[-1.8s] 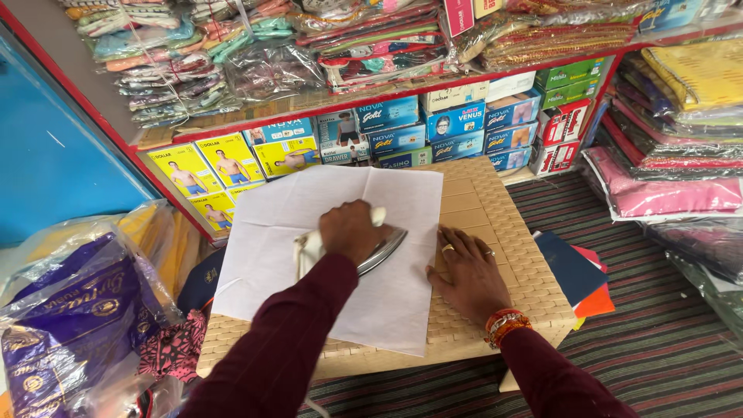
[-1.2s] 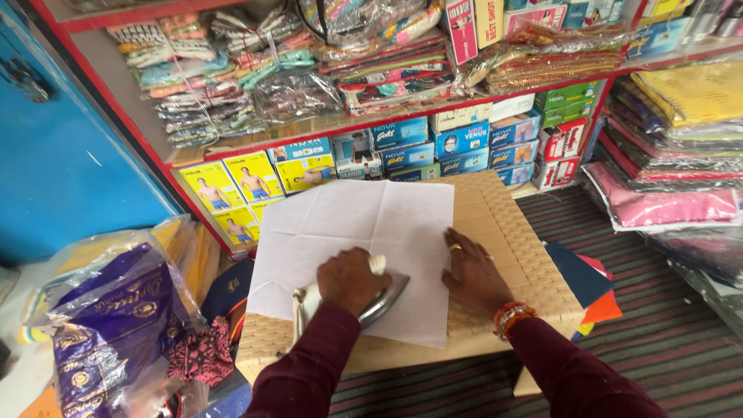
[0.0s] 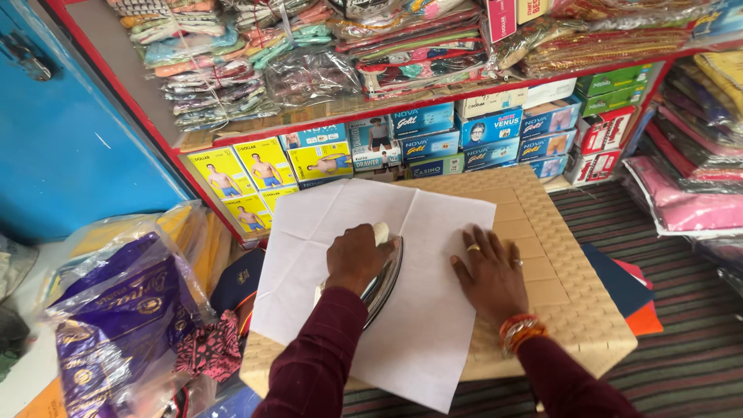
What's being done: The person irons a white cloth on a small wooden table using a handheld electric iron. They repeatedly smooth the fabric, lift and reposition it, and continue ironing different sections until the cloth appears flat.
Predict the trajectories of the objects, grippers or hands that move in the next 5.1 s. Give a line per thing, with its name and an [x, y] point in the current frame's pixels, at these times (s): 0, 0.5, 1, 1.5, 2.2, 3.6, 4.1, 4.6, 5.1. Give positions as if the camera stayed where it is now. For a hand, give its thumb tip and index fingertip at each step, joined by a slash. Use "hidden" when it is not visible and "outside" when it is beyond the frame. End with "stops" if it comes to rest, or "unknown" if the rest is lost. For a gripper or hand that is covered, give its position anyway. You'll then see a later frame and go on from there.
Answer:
white and chrome electric iron: [369, 279] [397, 232] [413, 219] [421, 255] [427, 307] [219, 269] [216, 265] [219, 268] [241, 260]
white cloth: [374, 284] [373, 271] [373, 271] [373, 271] [373, 271] [372, 272] [420, 243] [460, 240] [454, 253]
left hand: [397, 241]/[372, 242] [421, 209]/[400, 208] [434, 193]/[416, 190] [444, 228]/[423, 224] [453, 278]/[434, 269] [219, 227]/[225, 236] [210, 228]/[219, 238] [211, 230]/[220, 240] [216, 233]/[223, 229]
right hand: [453, 259]/[465, 234] [465, 253]/[475, 233] [478, 251]/[484, 228] [494, 255]/[502, 220] [497, 244]/[500, 222] [299, 358]/[302, 330] [425, 280]/[419, 260] [514, 275]/[518, 241] [337, 325]/[337, 287]

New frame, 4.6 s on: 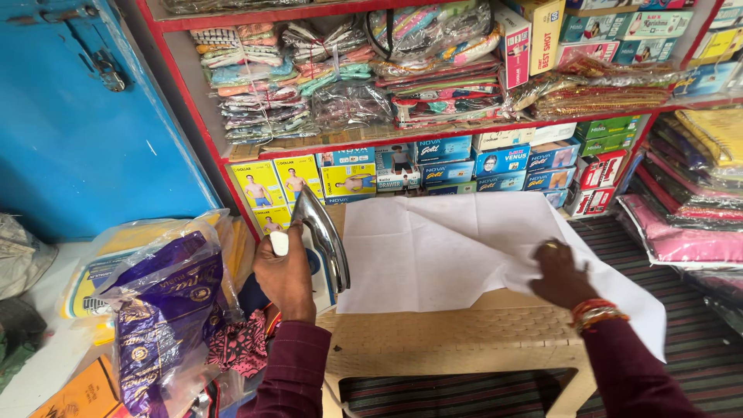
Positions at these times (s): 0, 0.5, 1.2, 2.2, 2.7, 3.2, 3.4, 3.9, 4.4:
white and chrome electric iron: [315, 250] [330, 245] [325, 246] [322, 265] stops
white cloth: [482, 253] [485, 260] [504, 261] [513, 262] [508, 253] [507, 255] [507, 253] [516, 257] [495, 267]
left hand: [294, 224]/[295, 234] [298, 226]/[297, 225] [286, 229]/[298, 233] [282, 240]/[273, 252] [451, 262]/[411, 223] [430, 253]/[433, 228] [437, 259]/[419, 222] [463, 281]/[458, 275] [445, 265]/[435, 247]
right hand: [532, 284]/[535, 255] [383, 317]/[382, 285] [421, 261]/[425, 263] [440, 243]/[439, 247] [441, 228]/[434, 226] [436, 224]/[417, 234] [452, 213]/[432, 223] [542, 194]/[501, 185] [612, 192]/[610, 176]

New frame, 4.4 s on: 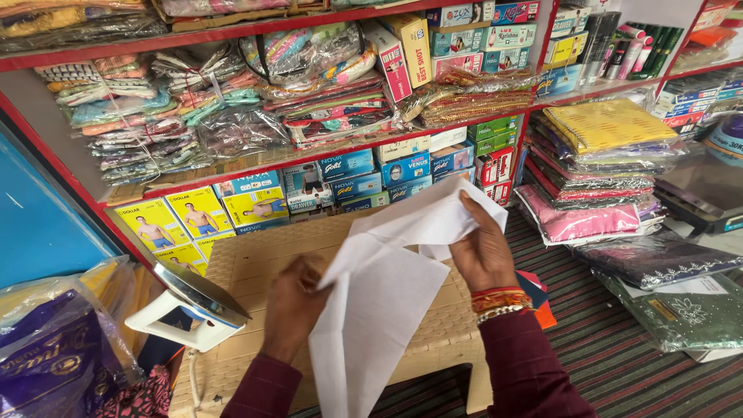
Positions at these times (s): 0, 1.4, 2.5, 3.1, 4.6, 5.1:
white cloth: [389, 279] [374, 257] [365, 264] [369, 267] [366, 277] [368, 280]
left hand: [333, 285]/[322, 268] [315, 304]/[325, 291] [299, 302]/[314, 291] [304, 314]/[309, 307] [288, 328]/[285, 308] [157, 288]/[64, 278]
right hand: [464, 196]/[466, 181] [499, 285]/[503, 259] [369, 311]/[357, 300] [349, 316]/[334, 302] [323, 358]/[309, 336] [305, 353]/[285, 345]

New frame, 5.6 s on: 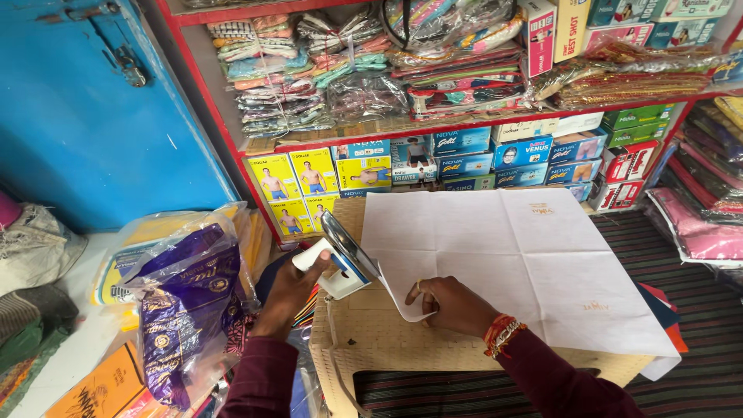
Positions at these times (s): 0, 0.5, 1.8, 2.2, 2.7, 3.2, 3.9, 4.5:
white and chrome electric iron: [337, 258] [329, 230] [332, 234] [335, 239] [335, 243] stops
white cloth: [505, 267] [493, 275] [532, 268] [534, 270] [533, 273] [540, 274] [532, 255] [520, 253]
left hand: [326, 255]/[323, 252] [331, 219]/[311, 227] [300, 233]/[310, 228] [305, 236]/[310, 237] [286, 231]/[280, 249] [492, 281]/[440, 231] [446, 255]/[445, 251] [432, 291]/[430, 279]
right hand: [424, 325]/[409, 304] [406, 331]/[390, 323] [455, 244]/[446, 239] [451, 244]/[440, 242] [454, 250]/[440, 247] [464, 235]/[450, 230] [597, 189]/[562, 171] [659, 182]/[608, 167]

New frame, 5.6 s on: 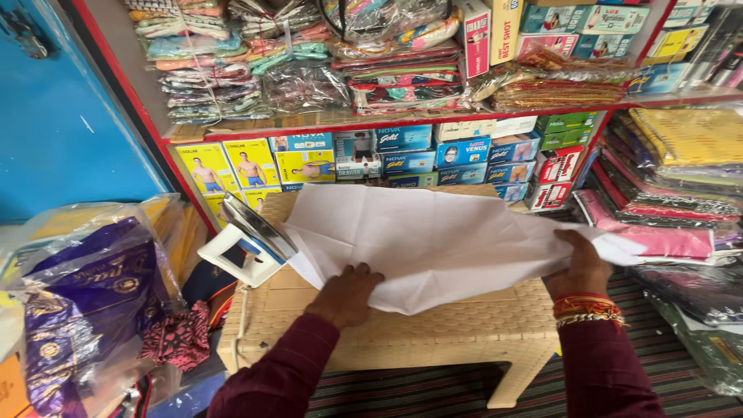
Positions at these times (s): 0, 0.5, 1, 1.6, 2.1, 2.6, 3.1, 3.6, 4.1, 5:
white cloth: [430, 246] [436, 236] [451, 246] [435, 262] [396, 263] [386, 267] [379, 270] [382, 268] [383, 266] [393, 273]
left hand: [367, 306]/[381, 277] [407, 293]/[416, 253] [408, 295]/[403, 293] [468, 355]/[463, 311] [354, 229]/[352, 237] [321, 242]/[316, 204] [381, 299]/[368, 266] [354, 289]/[342, 254] [381, 347]/[380, 286] [342, 248]/[335, 233]
right hand: [560, 231]/[570, 231] [541, 218]/[549, 211] [628, 226]/[604, 221] [556, 203]/[552, 188] [361, 299]/[358, 255] [401, 281]/[402, 263] [396, 315]/[397, 274] [445, 334]/[439, 300] [480, 359]/[471, 316] [384, 298]/[382, 265]

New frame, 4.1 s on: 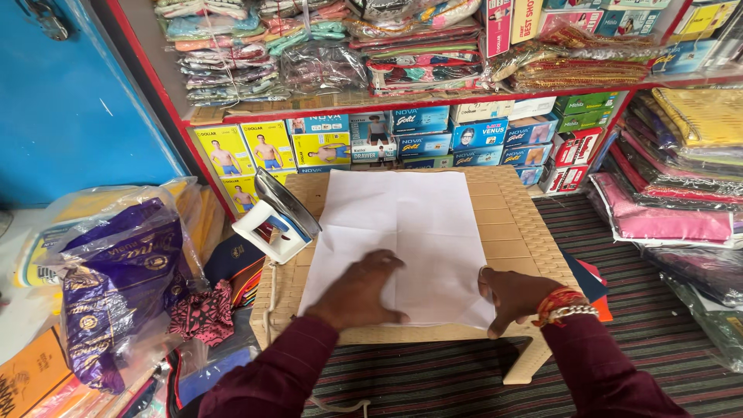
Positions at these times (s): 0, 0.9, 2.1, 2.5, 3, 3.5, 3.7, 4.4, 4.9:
white and chrome electric iron: [277, 218] [277, 218] [336, 226] [380, 271] [365, 253] [362, 236] [349, 260] [371, 270] [384, 284]
left hand: [402, 324]/[399, 266] [367, 228]/[359, 213] [353, 202]/[335, 202] [403, 235]/[381, 240] [381, 219]/[357, 224] [382, 207]/[360, 210] [374, 229]/[349, 230] [409, 259]/[387, 247] [422, 285]/[404, 270]
right hand: [497, 335]/[487, 295] [405, 277]/[401, 245] [400, 249]/[408, 225] [423, 244]/[422, 230] [411, 244]/[416, 223] [409, 244]/[414, 222] [407, 250]/[414, 225] [453, 262]/[461, 233] [454, 261]/[460, 231]

